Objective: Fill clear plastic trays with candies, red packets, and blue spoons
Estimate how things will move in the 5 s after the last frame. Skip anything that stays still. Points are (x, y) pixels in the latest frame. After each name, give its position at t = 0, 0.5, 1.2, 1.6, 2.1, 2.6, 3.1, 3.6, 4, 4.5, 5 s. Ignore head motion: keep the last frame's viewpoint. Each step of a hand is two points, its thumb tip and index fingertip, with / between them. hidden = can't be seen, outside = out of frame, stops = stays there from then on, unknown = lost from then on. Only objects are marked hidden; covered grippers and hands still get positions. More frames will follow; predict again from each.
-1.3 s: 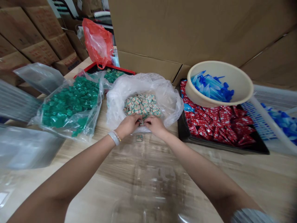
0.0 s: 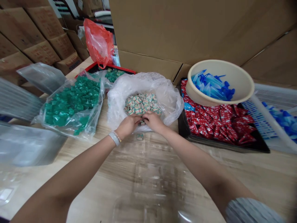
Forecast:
left hand: (140, 122)/(144, 122) (141, 122)/(144, 118) (140, 120)/(144, 118) (140, 117)/(142, 117) (136, 116)/(138, 117) (126, 122)/(129, 120) (140, 125)/(145, 124) (132, 109)/(133, 107) (136, 101)/(136, 100) (130, 119)/(132, 121) (127, 117)/(128, 117)
right hand: (145, 120)/(141, 120) (144, 119)/(141, 120) (144, 124)/(144, 125) (145, 120)/(144, 123) (142, 115)/(139, 116) (143, 116)/(141, 115) (155, 122)/(150, 120) (151, 112)/(152, 105) (150, 110)/(150, 107) (145, 120)/(144, 119) (141, 118)/(140, 119)

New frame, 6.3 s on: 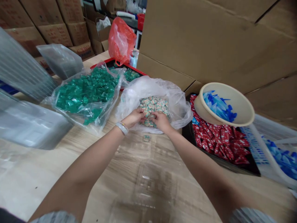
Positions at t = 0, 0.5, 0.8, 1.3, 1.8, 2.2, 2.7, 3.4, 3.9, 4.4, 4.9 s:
green and white wrapped candy: hidden hidden hidden hidden hidden (140, 118) (144, 120) (174, 174) (172, 174) (169, 174) (169, 174)
green and white wrapped candy: hidden hidden hidden hidden hidden hidden (148, 125) (208, 181) outside (149, 221) (154, 222)
left hand: (150, 115)/(147, 114) (151, 116)/(148, 116) (144, 115)/(143, 115) (145, 119)/(143, 118) (144, 118)/(143, 118) (144, 119)/(142, 118) (145, 121)/(144, 122) (180, 184)/(182, 184) (180, 197)/(185, 187) outside outside
right hand: (151, 118)/(150, 116) (153, 119)/(148, 116) (154, 118)/(151, 116) (147, 120)/(144, 119) (151, 120)/(148, 118) (148, 123)/(145, 123) (147, 126)/(146, 127) (211, 193)/(209, 187) outside outside outside

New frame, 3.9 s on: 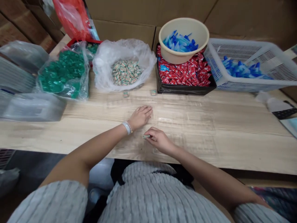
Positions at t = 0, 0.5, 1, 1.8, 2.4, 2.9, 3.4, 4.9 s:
green and white wrapped candy: (147, 136) (136, 136) (140, 135) stops
left hand: (151, 116)/(155, 111) (129, 140)/(134, 136) (134, 141)/(138, 135) (132, 106)/(133, 101) (146, 110)/(147, 110) (124, 67)/(125, 69) (130, 76)/(131, 72) (126, 75)/(128, 75)
right hand: (147, 137)/(144, 137) (137, 137)/(136, 136) (142, 135)/(141, 134) (152, 108)/(150, 111) (149, 108)/(148, 112) (135, 66)/(132, 67) (135, 78)/(134, 78) (135, 75)/(134, 75)

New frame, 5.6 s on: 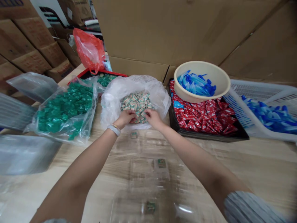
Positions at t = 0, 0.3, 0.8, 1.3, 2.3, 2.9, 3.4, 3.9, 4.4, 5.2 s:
left hand: (136, 115)/(137, 116) (137, 114)/(136, 113) (138, 114)/(138, 112) (136, 110)/(137, 109) (130, 116)/(129, 115) (128, 120)/(128, 120) stops
right hand: (144, 116)/(142, 115) (140, 113)/(140, 112) (139, 113)/(141, 111) (142, 111)/(143, 109) (140, 115)/(136, 114) (139, 118)/(136, 118) (138, 117)/(139, 117) (140, 119)/(140, 122) (138, 120)/(137, 120) (139, 118)/(136, 119)

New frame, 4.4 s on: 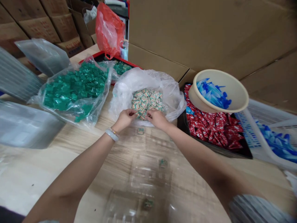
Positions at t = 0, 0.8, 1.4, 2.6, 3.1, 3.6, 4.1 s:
left hand: (139, 115)/(138, 115) (141, 115)/(140, 116) (142, 115)/(140, 116) (141, 119)/(140, 119) (140, 116)/(140, 116) (143, 114)/(141, 114) (145, 113)/(144, 113)
right hand: (148, 116)/(147, 116) (149, 115)/(146, 115) (145, 117)/(144, 116) (145, 121)/(141, 119) (151, 114)/(148, 112) (150, 118)/(145, 120) (151, 118)/(146, 117)

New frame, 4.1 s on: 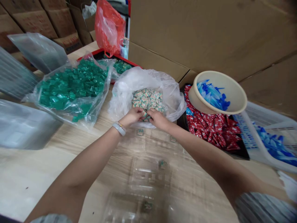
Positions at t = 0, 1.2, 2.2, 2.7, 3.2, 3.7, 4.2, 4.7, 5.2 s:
green and white wrapped candy: (144, 114) outside outside outside stops
green and white wrapped candy: (148, 116) (256, 214) (250, 215) (212, 188) (215, 187) (216, 189) (212, 189) (213, 188) (218, 184)
left hand: (145, 113)/(145, 113) outside outside (213, 192)/(213, 186) (214, 190)/(211, 188) (217, 190)/(215, 189) (214, 194)/(214, 189) (213, 193)/(211, 191) (219, 187)/(212, 181)
right hand: (151, 118)/(146, 117) (260, 219)/(253, 210) (251, 219)/(243, 209) (217, 191)/(209, 186) (219, 189)/(216, 191) (218, 196)/(216, 194) (214, 193)/(211, 190) (224, 191)/(220, 189) (224, 193)/(220, 190)

